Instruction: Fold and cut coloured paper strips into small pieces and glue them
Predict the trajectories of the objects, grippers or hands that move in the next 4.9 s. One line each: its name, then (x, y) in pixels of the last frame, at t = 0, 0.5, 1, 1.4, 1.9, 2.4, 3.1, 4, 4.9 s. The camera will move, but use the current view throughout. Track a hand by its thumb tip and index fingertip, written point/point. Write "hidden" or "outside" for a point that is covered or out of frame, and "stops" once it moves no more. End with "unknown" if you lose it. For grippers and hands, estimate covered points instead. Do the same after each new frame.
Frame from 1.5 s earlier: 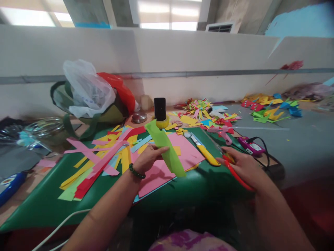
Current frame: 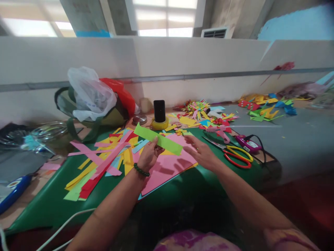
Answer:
green paper strip: (158, 140) (168, 145) (169, 154) (161, 142) (161, 145) (168, 147) (168, 149) (170, 144) (170, 140)
left hand: (160, 135)/(158, 142) (157, 134)/(155, 137) (164, 140)/(162, 142) (160, 137)/(161, 141) (165, 141)/(164, 142) (173, 147)/(170, 137) (173, 147)/(169, 149) (173, 148)/(168, 149) (167, 141)/(161, 145)
right hand: (184, 146)/(182, 137) (186, 150)/(183, 142) (174, 155)/(167, 149) (163, 144)/(173, 147) (163, 147)/(170, 151) (166, 143)/(167, 133) (168, 141)/(168, 134) (171, 136)/(174, 132) (176, 131)/(179, 127)

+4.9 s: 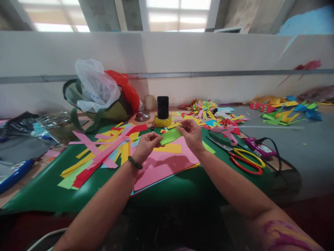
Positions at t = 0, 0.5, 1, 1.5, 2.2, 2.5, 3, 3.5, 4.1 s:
green paper strip: (170, 136) (167, 138) (168, 141) (166, 137) (166, 139) (166, 142) (165, 137) (167, 144) (167, 141)
left hand: (166, 136)/(160, 140) (162, 133)/(158, 134) (165, 137)/(158, 140) (163, 133)/(155, 138) (165, 136)/(160, 139) (168, 141)/(166, 143) (165, 139)/(163, 140) (166, 142)/(165, 147) (166, 144)/(161, 146)
right hand: (177, 127)/(181, 124) (174, 136)/(176, 128) (171, 143)/(170, 134) (170, 138)/(172, 135) (169, 141)/(173, 138) (169, 143)/(172, 141) (172, 135)/(176, 136) (170, 140)/(175, 140) (172, 141)/(171, 138)

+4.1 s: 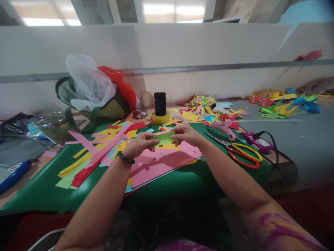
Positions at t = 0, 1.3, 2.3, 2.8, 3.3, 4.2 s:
green paper strip: (164, 138) (159, 144) (160, 147) (164, 151) stops
left hand: (162, 141)/(158, 143) (159, 143)/(164, 145) (162, 144)/(161, 153) (170, 148)/(165, 156) (168, 151)/(161, 159) (168, 149)/(165, 157)
right hand: (169, 138)/(168, 135) (169, 140)/(165, 138) (173, 142)/(166, 141) (165, 150)/(170, 152) (166, 151)/(170, 152) (165, 148)/(172, 151)

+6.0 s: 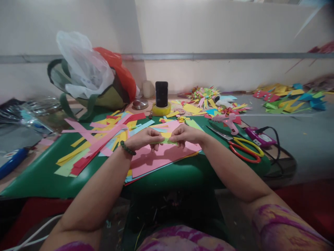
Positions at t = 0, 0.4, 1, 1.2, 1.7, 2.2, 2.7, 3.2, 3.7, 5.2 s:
green paper strip: (166, 141) (163, 128) (163, 134) (160, 138) (163, 137) (164, 137) (165, 128) (163, 117) (156, 123) (156, 125)
left hand: (168, 140)/(159, 146) (157, 117)/(155, 125) (167, 134)/(158, 140) (168, 130)/(167, 141) (175, 139)/(166, 143) (173, 141)/(170, 144) (162, 130)/(157, 133) (155, 116)/(153, 123) (164, 124)/(160, 132) (153, 113)/(155, 120)
right hand: (167, 142)/(175, 144) (168, 134)/(175, 138) (171, 134)/(167, 125) (168, 130)/(170, 131) (168, 131)/(168, 126) (168, 133)/(171, 135) (172, 130)/(180, 132) (170, 123)/(177, 128) (168, 121)/(170, 131) (166, 129)/(165, 131)

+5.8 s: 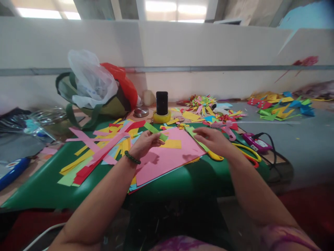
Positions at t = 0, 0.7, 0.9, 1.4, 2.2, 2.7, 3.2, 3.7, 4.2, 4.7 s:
red and yellow handled scissors: (233, 146) (248, 153) (243, 158) (199, 172) (202, 157) (188, 150) (191, 152) (198, 178) stops
green paper strip: (156, 132) (156, 133) (157, 133) (160, 136) (157, 136) (164, 143) (161, 136) stops
left hand: (163, 132)/(158, 136) (167, 139)/(165, 138) (167, 138)/(165, 138) (172, 142)/(169, 143) (169, 144)/(169, 142) (174, 156)/(179, 142) (170, 141)/(168, 143) stops
right hand: (194, 137)/(192, 135) (238, 155)/(238, 141) (253, 169)/(229, 147) (195, 183)/(192, 165) (209, 150)/(193, 152) (175, 151)/(178, 142) (184, 159)/(183, 149) (194, 184)/(189, 175) (188, 180)/(186, 173) (188, 179)/(185, 172)

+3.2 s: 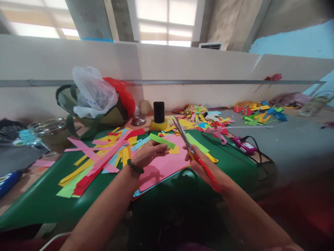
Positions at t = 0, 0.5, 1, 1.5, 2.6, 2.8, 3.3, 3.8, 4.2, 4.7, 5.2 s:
red and yellow handled scissors: (192, 152) (199, 174) (197, 174) (197, 175) (197, 176) (196, 176) (196, 178) (195, 177) (194, 177) (221, 149) (222, 150)
left hand: (171, 145)/(169, 148) (171, 146)/(169, 148) (171, 147)/(170, 148) (171, 146)/(170, 148) (172, 145)/(171, 149) (171, 145)/(171, 148) (172, 146)/(172, 149) (172, 147)/(172, 150) (173, 149)/(172, 152) (168, 147)/(163, 147) (175, 152)/(173, 145)
right hand: (185, 160)/(183, 152) (195, 182)/(190, 177) (190, 180)/(187, 175) (189, 179)/(186, 174) (189, 179)/(185, 175) (190, 179)/(186, 176) (191, 181)/(186, 177) (190, 182)/(187, 177) (188, 179)/(186, 176) (219, 150)/(220, 147) (201, 141)/(200, 136)

